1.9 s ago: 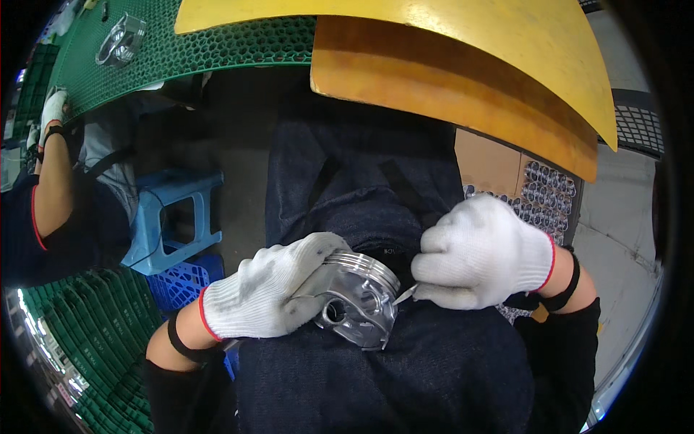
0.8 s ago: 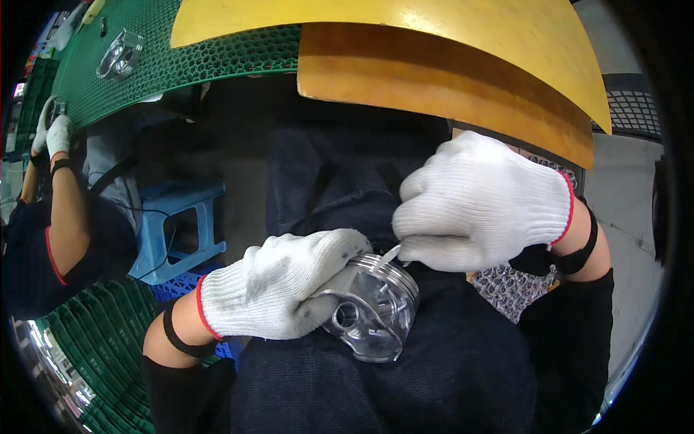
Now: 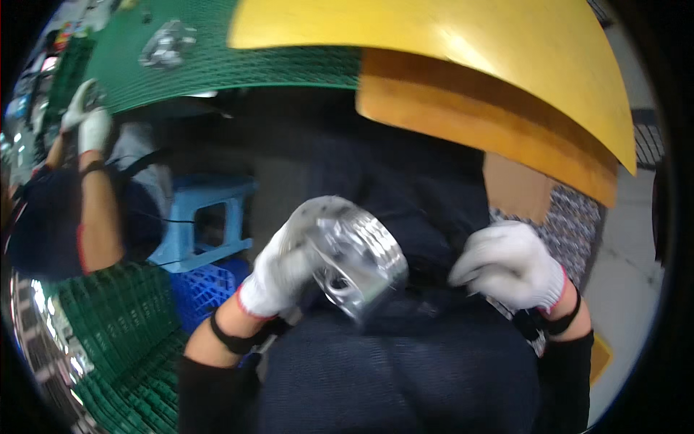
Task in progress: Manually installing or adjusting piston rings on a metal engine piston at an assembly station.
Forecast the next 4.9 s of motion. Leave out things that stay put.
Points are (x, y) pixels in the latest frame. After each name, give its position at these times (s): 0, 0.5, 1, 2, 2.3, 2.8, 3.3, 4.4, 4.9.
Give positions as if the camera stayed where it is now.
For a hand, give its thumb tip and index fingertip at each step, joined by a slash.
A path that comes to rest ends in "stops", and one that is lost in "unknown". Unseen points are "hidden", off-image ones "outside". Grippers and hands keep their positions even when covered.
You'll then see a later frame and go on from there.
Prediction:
small metal scraper: (471, 337) (563, 344) hidden hidden hidden hidden hidden hidden (465, 224)
silver engine piston: (358, 263) (159, 216) (162, 59) (164, 45) (164, 45) (164, 45) (164, 45) (164, 45) hidden
silver engine piston: hidden hidden hidden hidden hidden hidden hidden (400, 90) (376, 287)
left hand: (329, 231)/(344, 210) (178, 184)/(215, 178) (158, 53)/(158, 47) (232, 33)/(223, 23) (242, 25)/(232, 16) (248, 30)/(237, 22) (249, 24)/(241, 17) (287, 148)/(329, 86) (336, 273)/(369, 233)

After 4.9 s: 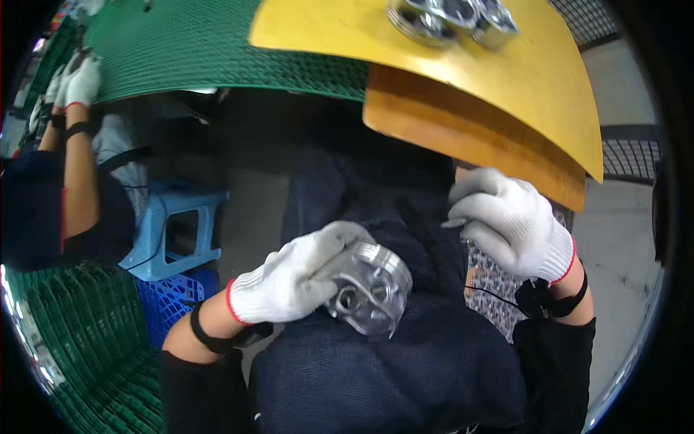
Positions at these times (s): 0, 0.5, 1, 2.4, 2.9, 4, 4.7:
small metal scraper: (452, 224) (410, 277) (420, 305) (410, 289) (426, 325) (510, 105) (474, 214)
silver engine piston: (369, 289) (390, 318) (374, 315) (392, 323) (381, 319) (167, 46) (170, 34)
silver engine piston: (428, 16) (428, 16) (428, 16) (428, 16) (428, 16) (428, 16) (382, 295)
left hand: (329, 276)/(359, 237) (361, 301)/(395, 260) (339, 309)/(362, 266) (353, 311)/(388, 264) (348, 313)/(367, 268) (165, 42)/(152, 45) (341, 279)/(368, 239)
right hand: (459, 242)/(454, 213) (429, 273)/(445, 257) (435, 304)/(452, 288) (436, 282)/(461, 264) (442, 322)/(455, 306) (499, 115)/(499, 86) (461, 278)/(451, 241)

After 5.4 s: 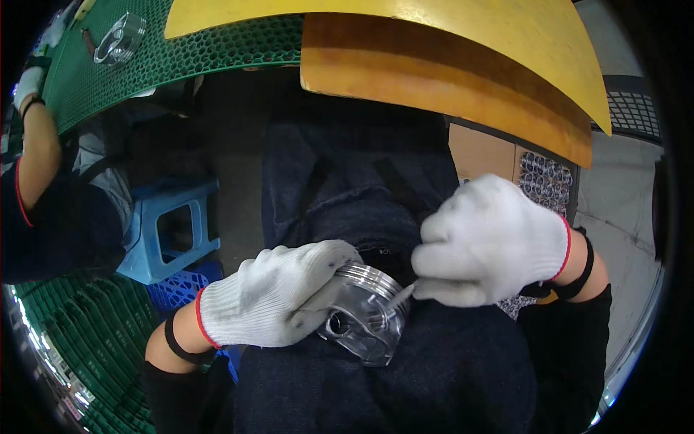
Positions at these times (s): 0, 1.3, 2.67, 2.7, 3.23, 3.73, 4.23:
small metal scraper: (401, 295) (380, 273) (591, 292) (590, 290) (543, 45) (527, 44) (541, 44)
silver engine piston: (364, 312) (364, 318) (148, 60) (148, 61) (146, 29) (119, 34) (119, 34)
left hand: (318, 306)/(347, 256) (317, 311)/(346, 253) (138, 67)/(138, 53) (138, 62)/(137, 48) (132, 31)/(123, 39) (182, 51)/(172, 30) (179, 47)/(173, 29)
right hand: (421, 288)/(450, 263) (412, 264)/(436, 242) unknown

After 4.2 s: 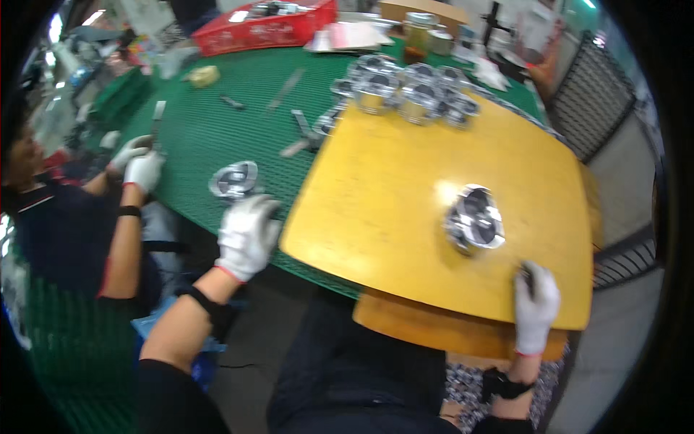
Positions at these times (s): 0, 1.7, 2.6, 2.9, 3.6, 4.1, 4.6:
small metal scraper: (526, 277) (523, 269) (429, 389) (384, 423) (368, 422) outside outside
silver engine piston: (474, 219) (474, 219) (416, 309) (351, 394) outside outside (363, 411)
right hand: (522, 277)/(528, 265) (519, 269)/(523, 263) (451, 328)/(450, 325) (396, 405)/(374, 404) (383, 421)/(404, 412) outside (370, 423)/(360, 366)

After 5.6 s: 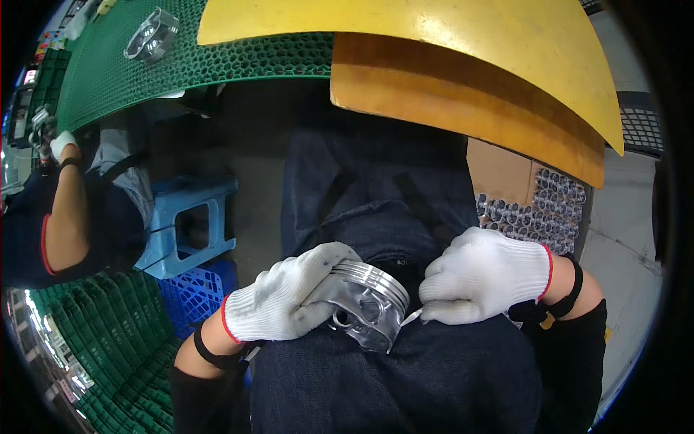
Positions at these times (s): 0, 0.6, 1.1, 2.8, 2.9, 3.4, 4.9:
small metal scraper: (412, 317) (512, 46) (514, 49) hidden hidden hidden hidden
silver engine piston: (367, 305) (213, 152) (144, 86) hidden hidden hidden hidden
silver engine piston: hidden hidden hidden hidden hidden outside (511, 25)
left hand: (335, 304)/(347, 254) (139, 171)/(192, 107) (130, 95)/(119, 96) (224, 23)/(214, 9) (231, 21)/(219, 6) (224, 23)/(218, 8) (338, 282)/(356, 244)
right hand: (428, 316)/(447, 297) (524, 59)/(524, 55) (514, 51)/(519, 52) unknown

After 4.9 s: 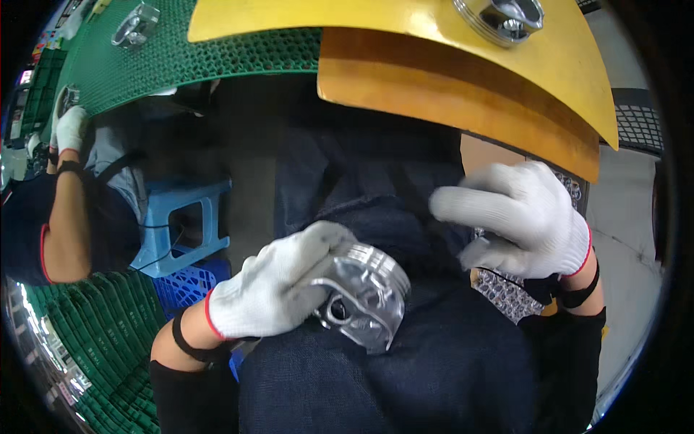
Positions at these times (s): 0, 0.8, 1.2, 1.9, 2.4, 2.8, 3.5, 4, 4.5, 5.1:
small metal scraper: hidden (413, 306) (405, 293) (389, 269) (420, 309) hidden hidden (417, 231) (405, 257) (406, 305)
silver engine piston: (363, 296) (363, 309) (353, 274) (386, 307) (374, 306) (362, 286) (124, 63) (124, 55) stops
silver engine piston: (501, 18) (501, 18) (501, 18) (501, 18) (501, 18) (501, 18) (501, 18) (374, 158) (377, 300) (360, 302)
left hand: (327, 276)/(345, 238) (321, 302)/(342, 258) (325, 286)/(331, 210) (338, 300)/(377, 250) (332, 311)/(353, 257) (324, 281)/(339, 228) (112, 79)/(113, 78) (359, 160)/(359, 119) (342, 282)/(371, 246) (310, 296)/(342, 253)
right hand: (460, 252)/(444, 228) (429, 301)/(455, 279) (419, 301)/(402, 245) (421, 262)/(443, 241) (434, 307)/(455, 290) (439, 287)/(434, 281) (492, 157)/(482, 132) (450, 189)/(435, 171) (428, 252)/(454, 228) (419, 302)/(441, 285)

